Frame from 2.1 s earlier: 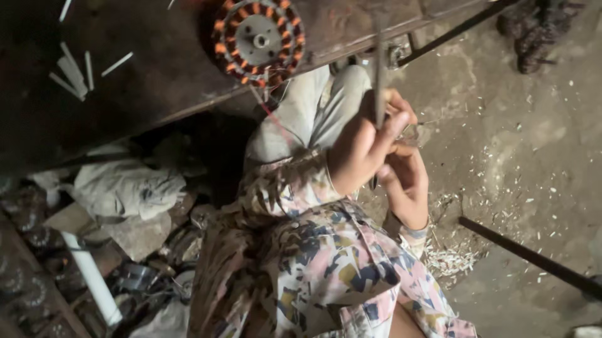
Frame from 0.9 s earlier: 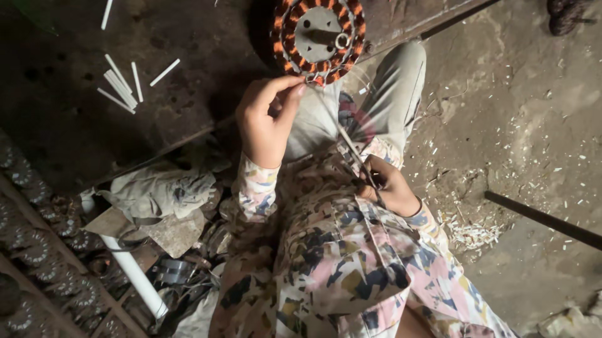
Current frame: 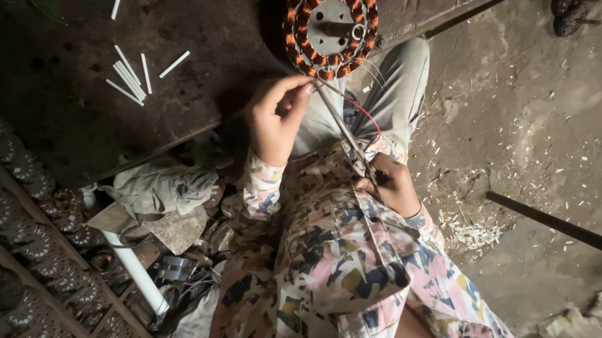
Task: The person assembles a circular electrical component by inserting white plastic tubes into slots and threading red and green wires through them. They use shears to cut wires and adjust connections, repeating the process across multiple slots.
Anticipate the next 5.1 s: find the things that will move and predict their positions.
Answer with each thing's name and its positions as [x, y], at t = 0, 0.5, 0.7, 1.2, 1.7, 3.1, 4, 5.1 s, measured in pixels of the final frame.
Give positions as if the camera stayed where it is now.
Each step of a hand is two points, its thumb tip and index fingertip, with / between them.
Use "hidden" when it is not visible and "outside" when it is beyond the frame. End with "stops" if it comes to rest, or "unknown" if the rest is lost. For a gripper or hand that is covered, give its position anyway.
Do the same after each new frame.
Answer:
round stator with copper coils: [331, 30] [331, 30] [331, 30] [331, 30] [350, 25] [342, 25] stops
large metal shears: [354, 143] [482, 75] [472, 36] outside stops
left hand: [309, 86]/[305, 78] [330, 71]/[326, 66] [335, 70]/[332, 66] [330, 68]/[333, 57] [334, 70]/[337, 59] [337, 79]/[345, 67] [336, 77]/[339, 66] [302, 56]/[281, 21]
right hand: [356, 186]/[376, 175] [461, 102]/[457, 95] [468, 54]/[457, 54] [444, 21]/[460, 4] [337, 106]/[347, 89] [360, 91]/[361, 76] [368, 88]/[381, 81] [372, 82]/[379, 76]

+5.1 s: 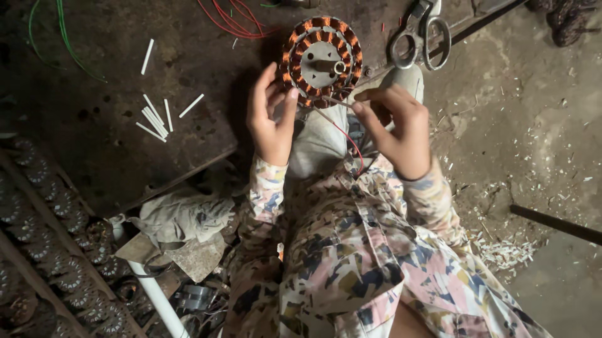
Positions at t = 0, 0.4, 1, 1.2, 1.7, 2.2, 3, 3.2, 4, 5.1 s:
round stator with copper coils: [321, 62] [324, 60] [322, 53] [317, 52] [315, 55] [314, 54] [316, 55] [317, 53] [317, 49] [315, 48]
red lead wire: [345, 134] [365, 119] [395, 94] [396, 79] [385, 70] [376, 108] [365, 114] stops
left hand: [294, 91]/[273, 65] [296, 94]/[270, 66] [317, 102]/[291, 70] [324, 101]/[319, 85] [320, 95]/[313, 89] [314, 93]/[315, 80] [320, 90]/[319, 82] [318, 89]/[318, 79] [315, 84]/[317, 69] [310, 80]/[312, 69]
right hand: [357, 106]/[362, 100] [352, 102]/[360, 95] [411, 144]/[404, 122] [408, 139]/[393, 125] [406, 102]/[405, 100] [389, 148]/[394, 138] [339, 117]/[342, 111] [333, 113]/[347, 106] [334, 101]/[348, 97] [334, 101]/[341, 95]

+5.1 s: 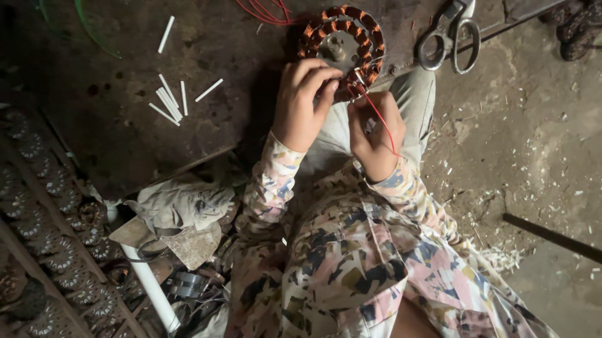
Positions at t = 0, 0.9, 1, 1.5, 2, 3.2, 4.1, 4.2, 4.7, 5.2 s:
round stator with copper coils: [341, 52] [339, 54] [340, 57] [345, 64] [339, 67] [341, 58] [340, 57] [339, 58] [341, 60] [344, 60]
red lead wire: hidden [340, 86] [341, 88] [342, 69] [339, 61] [365, 66] [374, 68] [374, 69] [373, 77] [378, 80]
left hand: [333, 84]/[336, 72] [326, 68]/[322, 63] [322, 68]/[319, 64] [328, 53]/[324, 45] [327, 53]/[325, 43] [314, 99]/[312, 92] [305, 96]/[300, 90] [303, 94]/[299, 89] [306, 86]/[294, 85] [307, 88]/[301, 81]
right hand: [355, 107]/[364, 102] [350, 149]/[375, 108] [375, 207]/[373, 170] [377, 52]/[363, 35] [343, 67]/[339, 55] [372, 64]/[371, 64] [397, 61]/[397, 61] [395, 64]/[395, 62] [389, 72]/[387, 73] [390, 76]/[390, 77]

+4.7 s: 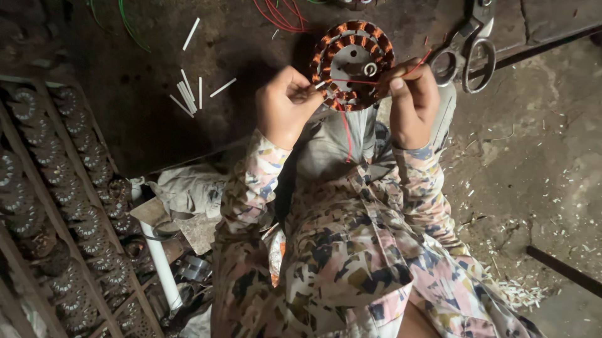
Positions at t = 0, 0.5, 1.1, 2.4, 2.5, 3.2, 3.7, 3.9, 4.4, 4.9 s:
red lead wire: [378, 83] [382, 85] [385, 86] [416, 87] [417, 87] [389, 26] stops
red lead wire: [347, 130] [347, 130] [347, 130] [347, 130] [347, 130] [377, 130] [393, 150] [426, 154] [360, 128] [361, 126]
left hand: [318, 89]/[307, 88] [318, 91]/[313, 84] [317, 83]/[310, 81] [315, 70]/[313, 63] [315, 71]/[312, 59] [326, 87]/[309, 64] [336, 95]/[327, 69] [346, 112]/[344, 79] [348, 114]/[343, 85] [349, 113]/[344, 84]
right hand: [398, 79]/[396, 80] [399, 83]/[399, 84] [401, 86]/[402, 86] [435, 86]/[431, 83] [437, 86]/[434, 83] [371, 136]/[375, 116] [390, 150]/[383, 137] [410, 143]/[404, 127] [364, 140]/[366, 139] [365, 141]/[370, 143]

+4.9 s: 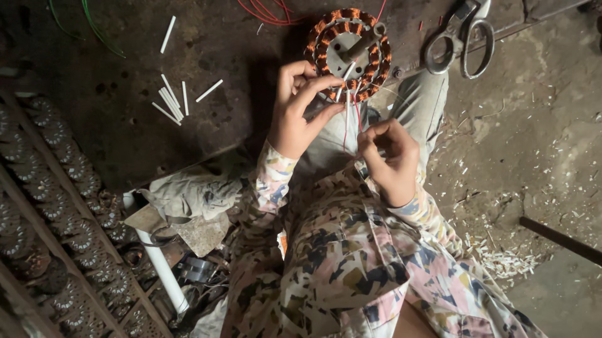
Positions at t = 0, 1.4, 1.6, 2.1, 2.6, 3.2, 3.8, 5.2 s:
red lead wire: [358, 127] [357, 134] [352, 128] [343, 121] [334, 129] [343, 130] [345, 134] [339, 86]
left hand: [344, 109]/[337, 80] [345, 79]/[356, 66] [346, 80]/[354, 70] [350, 75]/[344, 75] [347, 77]/[337, 78] [351, 77]/[344, 75] [346, 83]/[338, 87] [343, 58]/[336, 56]
right hand: [363, 137]/[368, 139] [354, 117]/[346, 124] [350, 111]/[340, 118] [341, 108]/[342, 119] [381, 141]/[370, 135] [335, 146]/[336, 134] [335, 136]/[332, 123] [349, 70]/[355, 52]

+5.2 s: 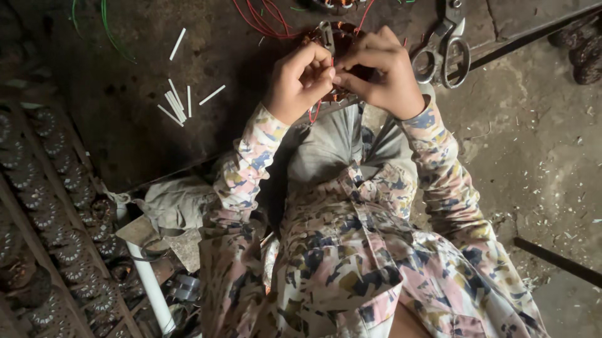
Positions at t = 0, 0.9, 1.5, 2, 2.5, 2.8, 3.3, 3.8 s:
red lead wire: [325, 89] [356, 65] [366, 67] [372, 71] [373, 72] [374, 75] [376, 76] [378, 80]
left hand: [332, 71]/[325, 70] [319, 110]/[325, 93] [315, 106]/[315, 99] [311, 98]/[310, 92] [311, 95]/[309, 90] [313, 98]/[311, 96] [311, 92]/[309, 90] [308, 88]/[304, 87]
right hand: [337, 82]/[342, 66] [363, 62]/[370, 61] [381, 59]/[384, 58] [395, 57]/[397, 56] [395, 59]/[397, 58] [395, 60]/[397, 60] [394, 64]/[394, 64] [392, 68]/[393, 68]

